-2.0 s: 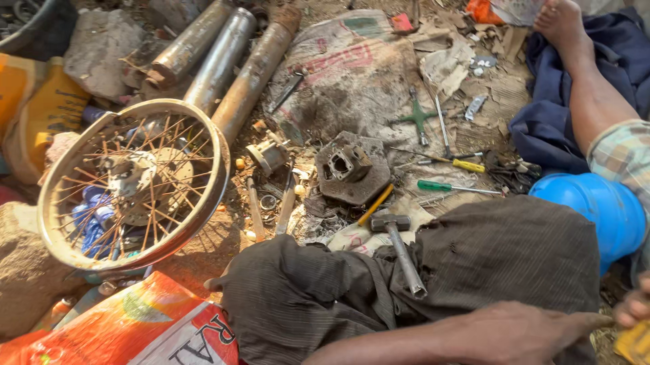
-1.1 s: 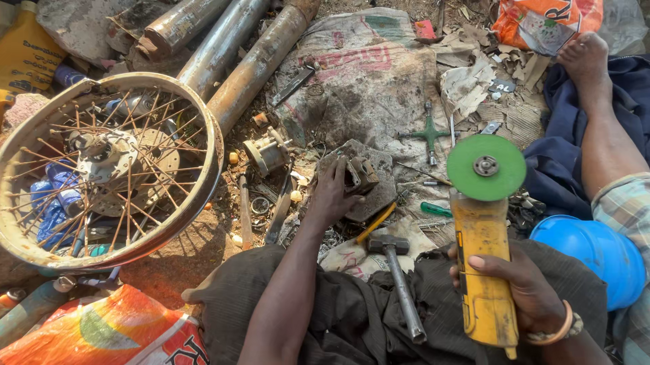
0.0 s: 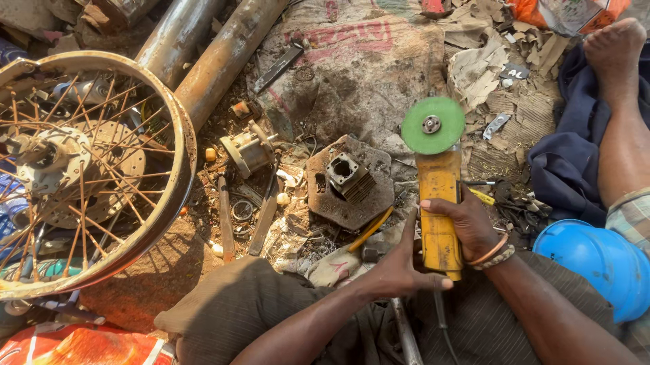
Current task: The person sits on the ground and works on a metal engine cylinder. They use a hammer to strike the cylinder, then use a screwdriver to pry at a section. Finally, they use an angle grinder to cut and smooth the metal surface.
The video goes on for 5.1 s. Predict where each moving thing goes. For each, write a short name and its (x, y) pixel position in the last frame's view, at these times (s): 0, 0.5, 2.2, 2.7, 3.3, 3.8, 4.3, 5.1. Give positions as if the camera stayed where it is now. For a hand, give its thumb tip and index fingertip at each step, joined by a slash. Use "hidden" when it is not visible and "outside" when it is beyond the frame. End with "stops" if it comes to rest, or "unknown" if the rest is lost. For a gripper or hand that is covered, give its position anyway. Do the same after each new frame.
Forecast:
yellow angle grinder with green disc: (439, 195) (437, 202) hidden hidden hidden (460, 217) (449, 209) (485, 139)
left hand: (444, 279)/(413, 205) (448, 281)/(413, 213) outside outside outside (477, 311)/(430, 245) (467, 296)/(432, 250) (343, 196)/(306, 168)

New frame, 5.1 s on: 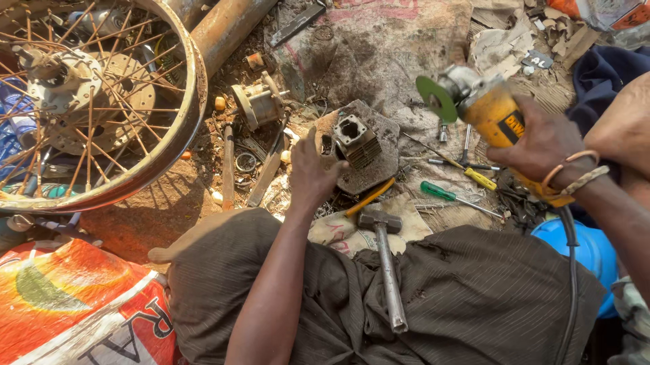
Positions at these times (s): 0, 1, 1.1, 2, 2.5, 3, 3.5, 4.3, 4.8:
yellow angle grinder with green disc: (498, 120) (441, 143) (440, 146) (438, 147) (438, 148) (437, 147) stops
left hand: (346, 164)/(313, 132) (362, 167)/(336, 127) (362, 167)/(337, 127) (363, 167)/(337, 127) (364, 167)/(336, 126) (363, 166)/(336, 126) (361, 165)/(335, 126) (364, 166)/(335, 127) (362, 162)/(330, 132)
right hand: (491, 153)/(513, 94) (440, 177)/(454, 129) (441, 178)/(453, 131) (439, 179)/(451, 132) (440, 182)/(450, 131) (437, 177)/(449, 129) (438, 178)/(449, 131) (437, 180)/(449, 135) (432, 175)/(446, 129)

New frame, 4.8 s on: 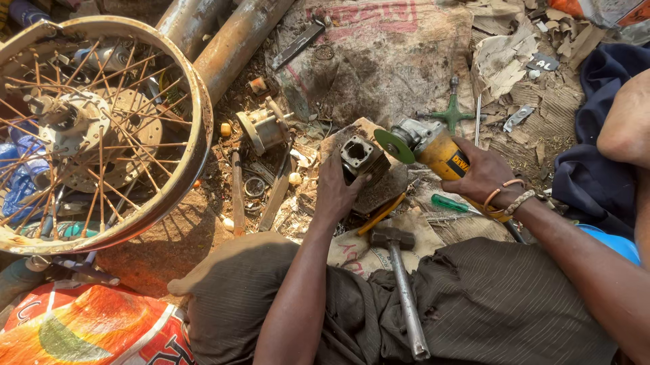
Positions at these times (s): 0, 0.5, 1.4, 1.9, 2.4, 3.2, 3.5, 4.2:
yellow angle grinder with green disc: (443, 154) (428, 154) stops
right hand: (443, 187)/(453, 139) (433, 185)/(439, 141) stops

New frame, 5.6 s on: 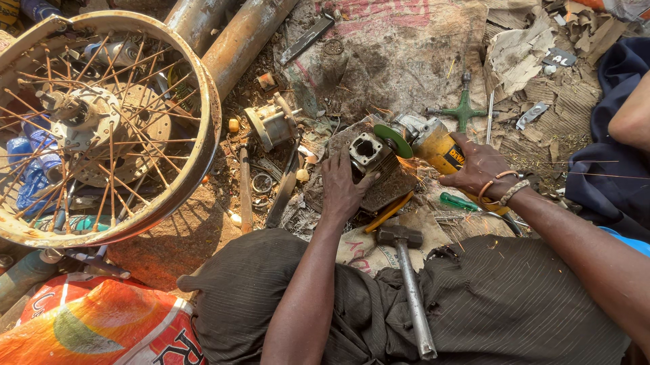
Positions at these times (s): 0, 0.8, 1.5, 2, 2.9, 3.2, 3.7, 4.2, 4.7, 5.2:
yellow angle grinder with green disc: (440, 148) (438, 148) (447, 140) (442, 146) (439, 156) (440, 155) (440, 157) (511, 127) (552, 126) (633, 155)
left hand: (381, 176)/(345, 144) (379, 177)/(344, 146) (369, 184)/(338, 147) (359, 186)/(331, 147) (354, 184)/(339, 146) (359, 183)/(342, 146) (367, 182)/(344, 146) (438, 198)/(414, 174) (511, 219)/(493, 195) (562, 234)/(558, 180)
right hand: (441, 182)/(452, 137) (441, 181)/(453, 134) (440, 175)/(460, 131) (436, 178)/(454, 133) (437, 190)/(451, 145) (438, 190)/(453, 143) (441, 191)/(457, 144) (479, 153)/(511, 120) (529, 155)/(559, 123) (602, 174)/outside

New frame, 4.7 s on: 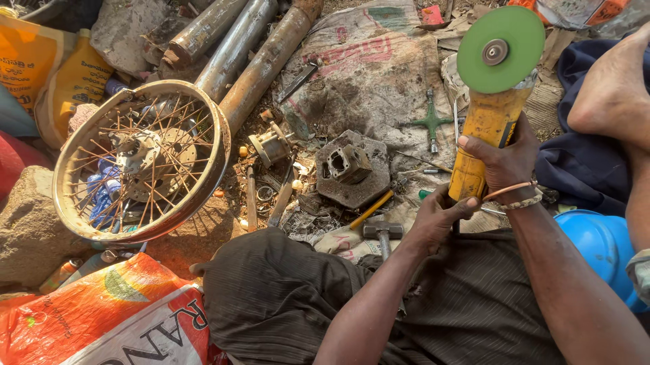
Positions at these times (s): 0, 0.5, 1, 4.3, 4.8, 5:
yellow angle grinder with green disc: (487, 117) (550, 127) outside hidden hidden hidden
left hand: (475, 202)/(468, 189) (519, 209)/(505, 161) (439, 239)/(440, 188) outside outside unknown
right hand: (463, 139)/(484, 111) (508, 141)/(580, 106) outside unknown

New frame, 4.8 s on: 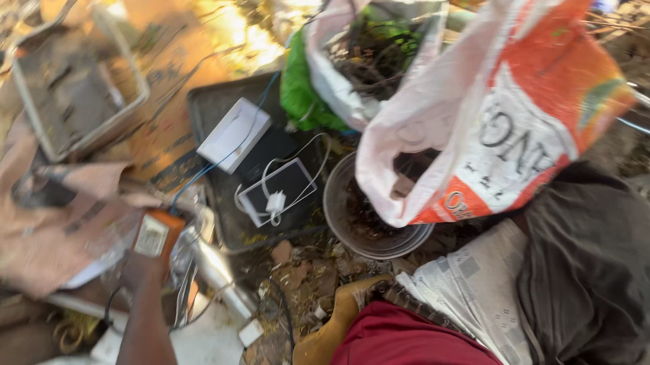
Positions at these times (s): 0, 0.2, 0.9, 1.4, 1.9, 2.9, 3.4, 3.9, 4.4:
flat metal chisel: hidden hidden outside outside outside (626, 217) (644, 220) stops

